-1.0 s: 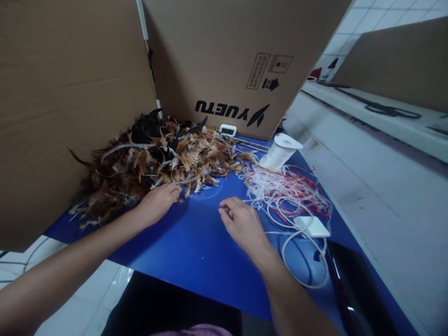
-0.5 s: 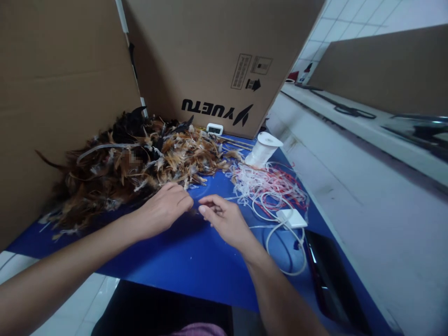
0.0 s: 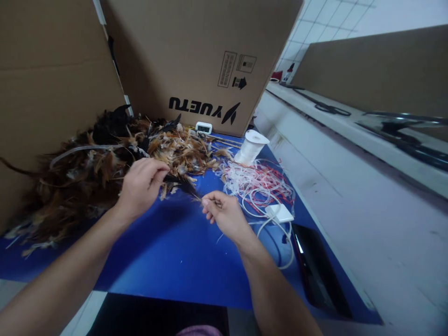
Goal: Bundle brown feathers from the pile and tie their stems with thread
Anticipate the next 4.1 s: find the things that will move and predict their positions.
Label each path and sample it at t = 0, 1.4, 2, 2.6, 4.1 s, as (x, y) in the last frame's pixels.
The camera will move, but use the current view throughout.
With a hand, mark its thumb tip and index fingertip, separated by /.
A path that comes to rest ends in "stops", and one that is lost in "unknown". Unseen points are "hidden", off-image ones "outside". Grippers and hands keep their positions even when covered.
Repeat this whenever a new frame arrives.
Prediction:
curved black feather: (182, 184) (207, 150) (184, 139) stops
small bunch of brown feathers: hidden hidden hidden (165, 196) (191, 191)
left hand: (165, 172)/(169, 172) (183, 206)/(186, 196) (140, 172)/(134, 169) (152, 175)/(148, 162) (188, 201)/(189, 202)
right hand: (204, 201)/(202, 205) (203, 175)/(206, 174) (183, 156)/(183, 154) (171, 205)/(163, 201) (190, 201)/(193, 200)

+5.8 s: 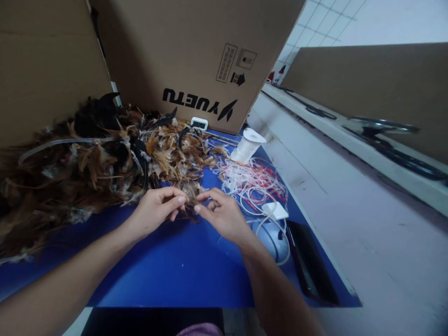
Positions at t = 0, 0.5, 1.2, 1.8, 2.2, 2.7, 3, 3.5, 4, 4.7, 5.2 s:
left hand: (187, 197)/(185, 207) (192, 207)/(187, 218) (189, 206)/(186, 217) (185, 210)/(186, 211) (196, 233)/(194, 237) (190, 203)/(186, 205) (191, 202)/(186, 209) (188, 197)/(183, 206) (192, 204)/(185, 216) (190, 198)/(190, 196) (189, 200)/(187, 204)
right hand: (198, 207)/(197, 202) (193, 203)/(191, 205) (189, 206)/(190, 208) (204, 192)/(207, 197) (202, 196)/(205, 200) (204, 199)/(206, 205) (201, 202)/(203, 205) (201, 213)/(192, 203) (196, 209)/(189, 210) (201, 198)/(202, 196) (189, 204)/(190, 206)

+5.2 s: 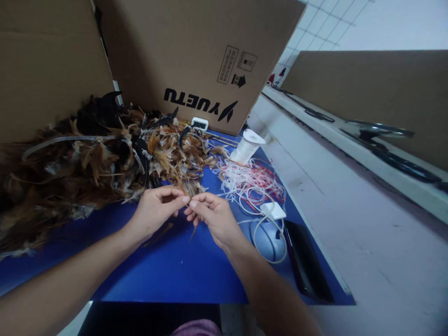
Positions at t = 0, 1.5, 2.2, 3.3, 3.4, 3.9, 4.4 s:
left hand: (190, 198)/(187, 202) (192, 200)/(188, 200) (190, 195)/(184, 200) (192, 200)/(187, 205) (192, 199)/(185, 206) (187, 190)/(181, 195) (184, 191)/(181, 191)
right hand: (190, 201)/(190, 204) (192, 200)/(196, 199) (192, 200)/(193, 198) (189, 202)/(188, 208) (190, 202)/(189, 206) (194, 229)/(189, 227) (170, 228)/(170, 229)

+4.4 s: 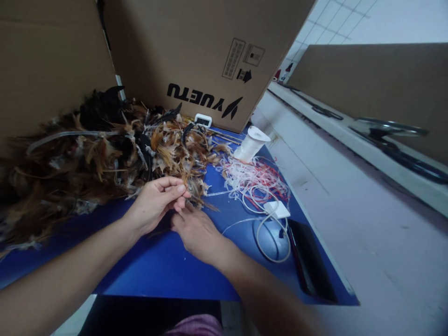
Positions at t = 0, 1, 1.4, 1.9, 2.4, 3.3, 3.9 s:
left hand: (188, 188)/(185, 188) (195, 197)/(191, 198) (196, 198)/(192, 202) (196, 200)/(192, 202) (195, 199)/(191, 196) (199, 202)/(199, 208) (198, 199)/(191, 208)
right hand: (173, 225)/(173, 225) (204, 195)/(205, 195) (202, 197)/(201, 194) (197, 200)/(199, 195) (201, 196)/(203, 194) (198, 199)/(201, 197) (197, 200)/(200, 195)

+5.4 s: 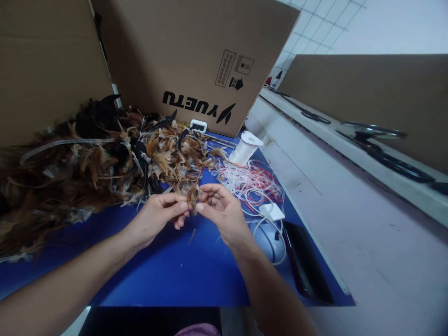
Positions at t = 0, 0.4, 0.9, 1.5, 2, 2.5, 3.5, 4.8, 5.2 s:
small bunch of brown feathers: (193, 197) (189, 194) (186, 187) (174, 180) (187, 187) (190, 194) (193, 196) stops
left hand: (192, 204)/(188, 214) (190, 202)/(188, 212) (185, 196)/(185, 205) (180, 190)/(179, 196) (185, 196)/(183, 206) (189, 202)/(187, 209) (191, 203)/(189, 214) stops
right hand: (196, 208)/(202, 190) (194, 209)/(189, 190) (201, 196)/(199, 196) (200, 197)/(200, 194) (201, 203)/(196, 194) (199, 207)/(189, 200) (216, 193)/(215, 181) (200, 203)/(200, 199) (198, 203)/(196, 201)

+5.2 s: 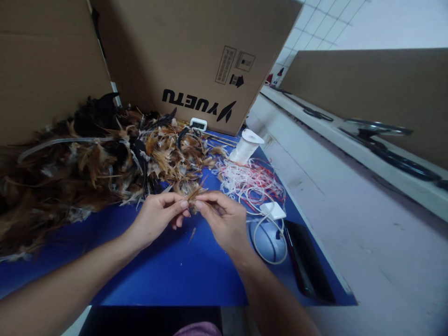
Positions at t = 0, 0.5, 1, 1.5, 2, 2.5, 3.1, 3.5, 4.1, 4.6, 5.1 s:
small bunch of brown feathers: (194, 196) (195, 196) (195, 196) (194, 194) (166, 164) (169, 170) (172, 172) (173, 171) (182, 183) (191, 192) (191, 189)
left hand: (190, 202)/(188, 213) (190, 203)/(189, 214) (190, 204)/(188, 215) (189, 200)/(187, 210) (168, 177)/(166, 182) (171, 182)/(171, 185) (171, 184)/(172, 188) (171, 183)/(172, 190) (182, 193)/(179, 201) (189, 200)/(186, 212) (188, 197)/(187, 205)
right hand: (198, 202)/(195, 200) (196, 203)/(192, 203) (195, 203)/(193, 203) (220, 186)/(219, 185) (195, 240)/(195, 241) (221, 207)/(221, 209) (248, 194)/(242, 195) (208, 210)/(205, 214) (214, 201)/(217, 203) (219, 204)/(217, 207) (194, 208)/(202, 196)

